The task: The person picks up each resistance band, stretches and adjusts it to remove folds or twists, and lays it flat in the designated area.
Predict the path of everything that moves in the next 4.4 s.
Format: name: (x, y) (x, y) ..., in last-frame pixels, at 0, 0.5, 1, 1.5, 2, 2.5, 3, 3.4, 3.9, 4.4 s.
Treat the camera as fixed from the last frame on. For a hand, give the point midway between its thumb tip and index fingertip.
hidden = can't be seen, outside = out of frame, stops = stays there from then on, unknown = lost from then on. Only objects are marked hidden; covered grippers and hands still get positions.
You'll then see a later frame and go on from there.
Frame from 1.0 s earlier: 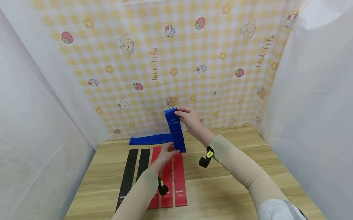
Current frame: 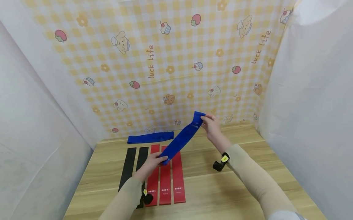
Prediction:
blue resistance band: (182, 139) (184, 151) (182, 159) (180, 168) (181, 167) (179, 166) (178, 165) (179, 166) (178, 163) (178, 161)
left hand: (165, 157) (161, 163) (157, 167) (152, 167) (150, 165) (147, 164) (146, 163) (146, 163) (145, 159) (146, 151)
right hand: (201, 116) (210, 134) (211, 147) (207, 165) (208, 166) (207, 167) (207, 167) (206, 162) (207, 166) (206, 170)

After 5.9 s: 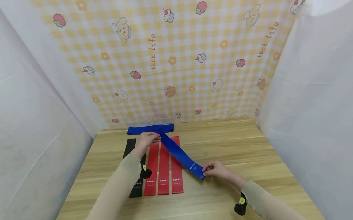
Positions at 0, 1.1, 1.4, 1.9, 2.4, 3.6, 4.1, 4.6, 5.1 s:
blue resistance band: (179, 155) (184, 155) (184, 155) (185, 155) (186, 156) (188, 158) (189, 159) (189, 160) (189, 162)
left hand: (155, 135) (166, 128) (168, 128) (171, 127) (176, 127) (183, 129) (183, 131) (185, 134) (185, 138)
right hand: (202, 175) (198, 184) (197, 186) (194, 188) (192, 190) (189, 190) stops

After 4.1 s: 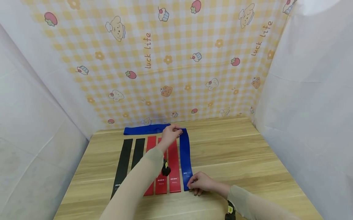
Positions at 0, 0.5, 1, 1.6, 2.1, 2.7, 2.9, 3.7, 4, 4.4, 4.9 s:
left hand: (180, 130) (181, 133) (182, 137) (181, 143) (181, 145) (181, 140) (182, 140) (186, 147) (185, 147) (170, 141) (150, 141)
right hand: (186, 189) (186, 189) (186, 189) (187, 190) (188, 189) (189, 190) (190, 191) (190, 192) (190, 191) (186, 173) (174, 145)

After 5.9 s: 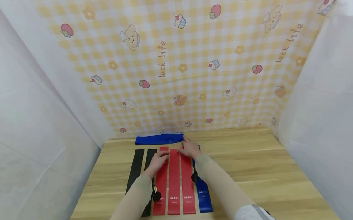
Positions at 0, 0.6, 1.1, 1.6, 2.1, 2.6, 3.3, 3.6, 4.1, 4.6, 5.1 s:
blue resistance band: (159, 139) (159, 139) (159, 140) (156, 140) (156, 136) (153, 133) (159, 128) (164, 129) (180, 151) (184, 176) (187, 184)
left hand: (167, 155) (168, 153) (166, 149) (162, 144) (159, 141) (157, 138) (160, 134) (165, 135) (177, 155) (180, 177) (175, 184)
right hand: (177, 147) (176, 144) (168, 139) (161, 131) (157, 127) (155, 124) (160, 115) (174, 113) (199, 140) (215, 173) (218, 181)

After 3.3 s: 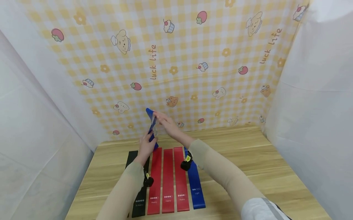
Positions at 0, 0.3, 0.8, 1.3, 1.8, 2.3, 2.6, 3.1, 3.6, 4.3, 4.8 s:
blue resistance band: (152, 129) (157, 130) (172, 150) (177, 175) (180, 183) (180, 184) stops
left hand: (152, 135) (157, 135) (169, 154) (172, 175) (168, 182) (165, 187) (159, 187) (153, 189) (167, 184) (176, 187) (176, 186)
right hand: (152, 115) (166, 113) (190, 139) (206, 170) (209, 178) (209, 180) (208, 179) (206, 180) stops

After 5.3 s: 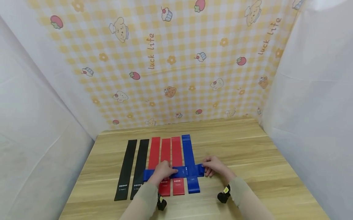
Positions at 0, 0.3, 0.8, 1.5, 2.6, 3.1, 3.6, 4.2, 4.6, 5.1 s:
blue resistance band: (175, 172) (175, 172) (175, 172) (183, 169) (183, 152) (185, 148) (181, 147) (169, 147) (171, 153) (174, 159)
left hand: (172, 173) (172, 173) (171, 174) (165, 162) (176, 126) (175, 121) (163, 124) (136, 138) (133, 153) (137, 161)
right hand: (200, 167) (200, 166) (200, 167) (191, 166) (181, 164) (177, 163) (186, 160) (194, 152) (200, 151) (205, 153)

